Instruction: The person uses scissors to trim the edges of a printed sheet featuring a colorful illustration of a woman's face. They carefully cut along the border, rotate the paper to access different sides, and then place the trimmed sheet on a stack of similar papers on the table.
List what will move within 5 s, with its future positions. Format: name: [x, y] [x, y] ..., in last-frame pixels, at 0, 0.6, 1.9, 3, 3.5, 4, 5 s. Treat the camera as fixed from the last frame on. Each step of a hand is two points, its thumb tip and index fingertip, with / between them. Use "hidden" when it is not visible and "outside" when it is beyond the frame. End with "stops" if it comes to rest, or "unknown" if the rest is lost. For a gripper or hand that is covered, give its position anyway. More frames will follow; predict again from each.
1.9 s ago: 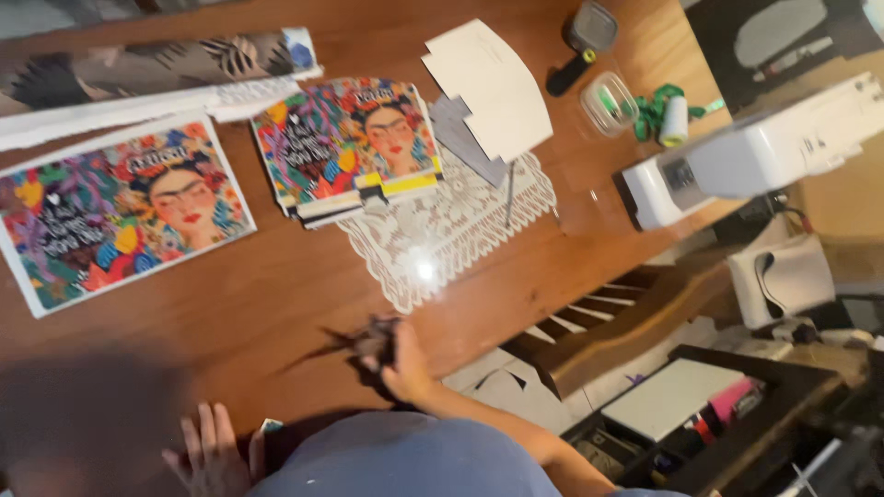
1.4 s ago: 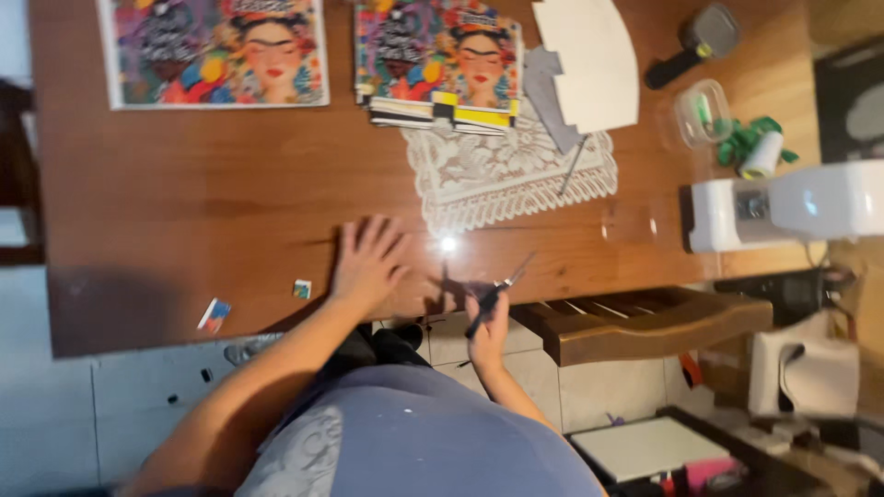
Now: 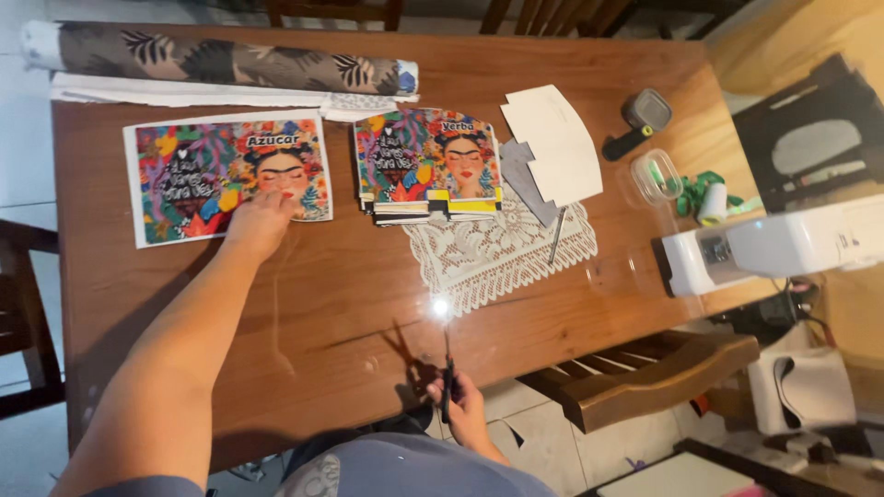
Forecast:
black-handled scissors: [447, 376] [426, 361] [461, 411] [459, 414] [460, 411] stops
colorful "Azucar" printed sheet: [229, 177] [330, 369] [356, 347] [355, 350] [356, 349] [359, 355] [355, 369]
left hand: [282, 216]/[290, 205] [378, 402]/[375, 400] [414, 358]/[403, 346] [413, 359]/[402, 348] [411, 369]/[403, 360] [413, 376]/[404, 364] [412, 389]/[404, 373]
right hand: [430, 388]/[438, 383] [419, 382]/[417, 380] [446, 429]/[454, 448] [442, 428]/[457, 452] [443, 424]/[457, 446] stops

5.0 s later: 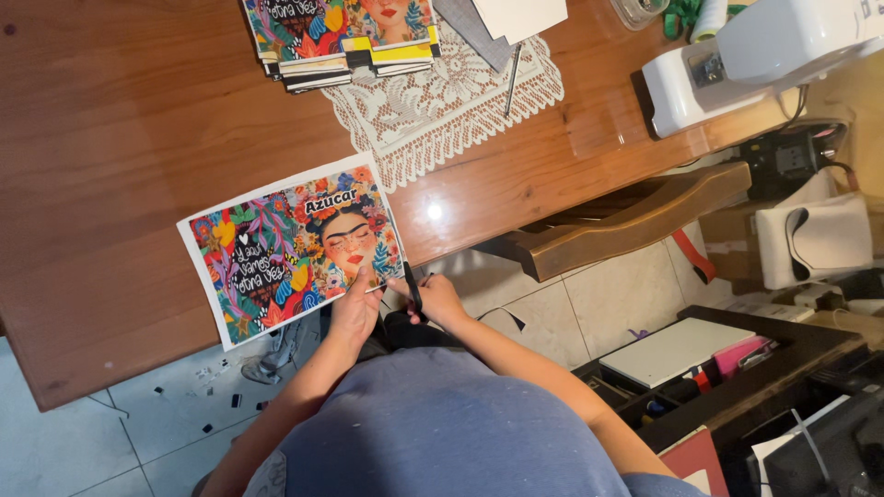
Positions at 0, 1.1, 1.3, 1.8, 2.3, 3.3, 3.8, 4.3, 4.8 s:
colorful "Azucar" printed sheet: [293, 248] [301, 260] [304, 264] [309, 265] [311, 266] [282, 201] [288, 203] [288, 206] [296, 215]
left hand: [367, 267]/[360, 253] [370, 281]/[364, 263] [380, 290]/[374, 271] [376, 289]/[369, 269] [375, 296]/[370, 277] [345, 254]/[355, 252] [353, 257]/[362, 254] [353, 263]/[364, 259] [356, 272]/[367, 268]

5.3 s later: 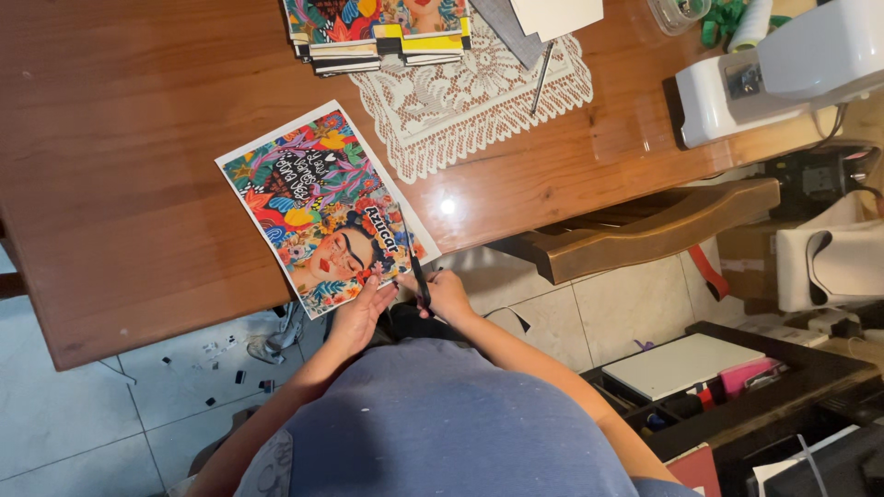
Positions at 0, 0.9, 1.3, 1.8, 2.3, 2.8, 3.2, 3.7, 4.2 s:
black-handled scissors: [416, 265] [418, 260] [420, 256] [420, 255] [424, 252] [426, 249] [426, 242] [427, 235] [429, 231]
colorful "Azucar" printed sheet: [326, 210] [333, 225] [339, 230] [338, 236] [346, 242] [353, 252] [355, 256] [357, 258] [361, 261]
left hand: [373, 274]/[386, 271] [374, 293]/[388, 295] [372, 305]/[383, 306] [370, 308]/[382, 309] [370, 316]/[382, 320] [371, 320]/[375, 327] [386, 337]/[375, 331] [374, 340]/[363, 323] [370, 342]/[356, 314]
right hand: [402, 281]/[416, 297] [397, 271]/[416, 291] [400, 268]/[418, 288] [400, 269]/[421, 288] [406, 266]/[423, 282] [405, 262]/[424, 279] [403, 252]/[424, 270] [404, 246]/[425, 262] [404, 239]/[425, 256]

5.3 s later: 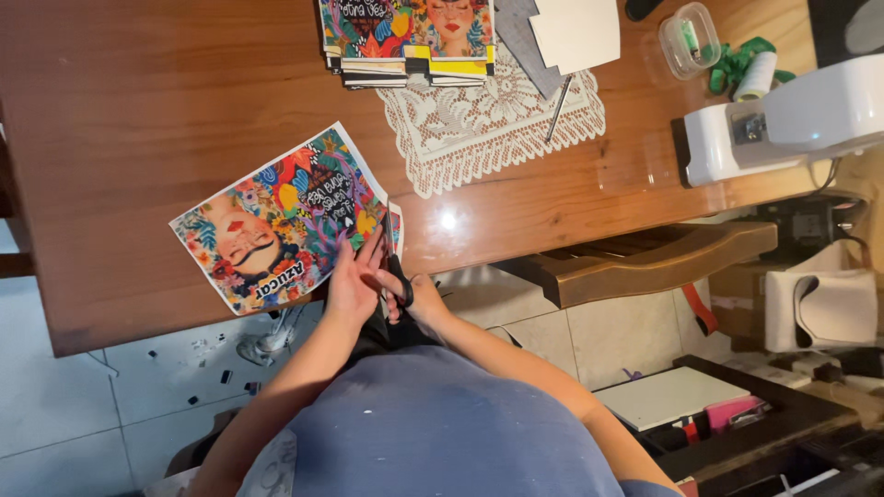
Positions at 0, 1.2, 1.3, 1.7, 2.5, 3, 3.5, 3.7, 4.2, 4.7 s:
black-handled scissors: [392, 262] [401, 262] [402, 262] [407, 267] [407, 271] [408, 265] [411, 259] [411, 259] [415, 256] [419, 251]
colorful "Azucar" printed sheet: [283, 224] [284, 230] [285, 231] [291, 236] [299, 248] [302, 250] [309, 255] [311, 254] [315, 259] [320, 260]
left hand: [346, 239]/[378, 225] [357, 246]/[375, 248] [358, 249]/[376, 250] [361, 258]/[380, 257] [366, 272]/[381, 271] [369, 278]/[385, 280] [374, 283]/[393, 284] [376, 283]/[396, 285] [379, 289]/[399, 290] [381, 295]/[402, 299]
right hand: [375, 270]/[388, 296] [386, 278]/[407, 300] [389, 282]/[410, 302] [391, 286]/[412, 305] [394, 288]/[408, 302] [388, 277]/[407, 296] [388, 266]/[408, 288] [390, 268]/[409, 288] [392, 261]/[412, 280] [396, 256]/[415, 276]

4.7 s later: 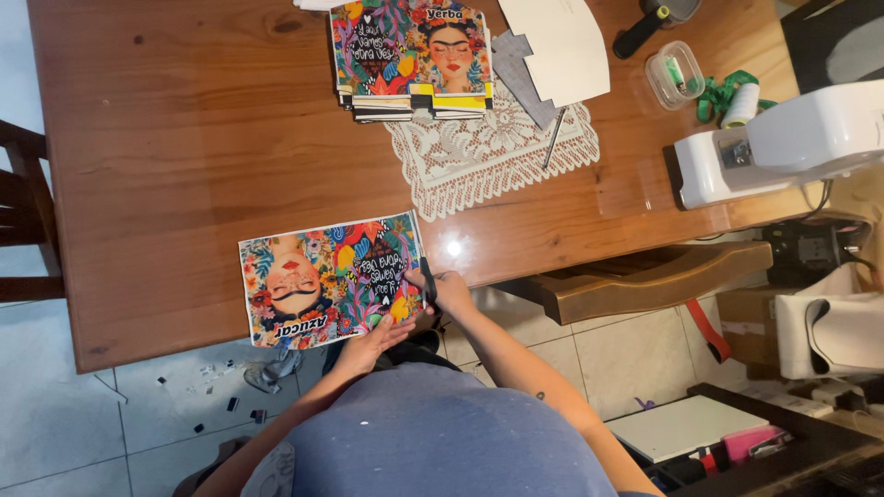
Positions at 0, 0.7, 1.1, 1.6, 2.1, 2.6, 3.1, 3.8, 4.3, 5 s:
black-handled scissors: [425, 271] [426, 267] [433, 263] [437, 267] [410, 308] [403, 291] [403, 286] [404, 287] [392, 294] [390, 294]
colorful "Azucar" printed sheet: [331, 280] [330, 278] [330, 277] [302, 224] [295, 205] [299, 206] [302, 206] [304, 208] [297, 210] [303, 215]
left hand: [389, 314]/[409, 319] [379, 318]/[395, 322] [372, 327]/[383, 328] [318, 293]/[314, 296] [312, 268]/[309, 273] [333, 273]/[320, 276] [333, 276]/[321, 278] [334, 278]/[321, 278] [328, 266]/[332, 271] [355, 257]/[355, 267]
right hand: [404, 276]/[422, 295] [408, 277]/[427, 296] [414, 270]/[431, 291] [409, 271]/[424, 292] [397, 326]/[413, 339] [387, 305]/[407, 319] [387, 301]/[408, 313] [390, 303]/[410, 313] [377, 312]/[400, 324] [372, 311]/[394, 326]

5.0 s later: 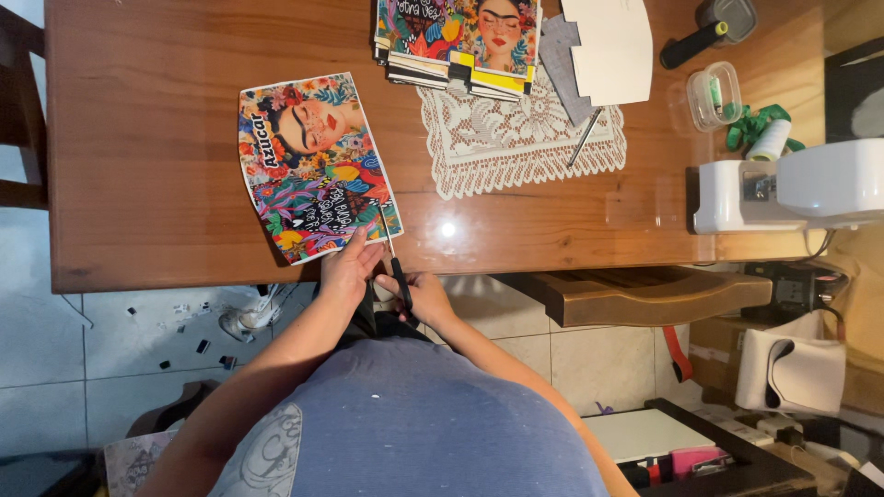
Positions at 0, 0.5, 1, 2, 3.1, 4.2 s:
black-handled scissors: [396, 266] [395, 274] [402, 289] [391, 280] [398, 284] [360, 274]
colorful "Azucar" printed sheet: [318, 168] [316, 166] [296, 155] [334, 180] [344, 176] [323, 167]
left hand: [365, 223]/[362, 232] [355, 223]/[348, 228] [304, 228]/[227, 210] [349, 255]/[348, 215] [360, 267]/[346, 209] [315, 232]/[304, 213]
right hand: [376, 281]/[395, 299] [378, 296]/[401, 307] [397, 316]/[419, 318] [384, 313]/[404, 309] [392, 317]/[411, 314] [341, 289]/[361, 303]

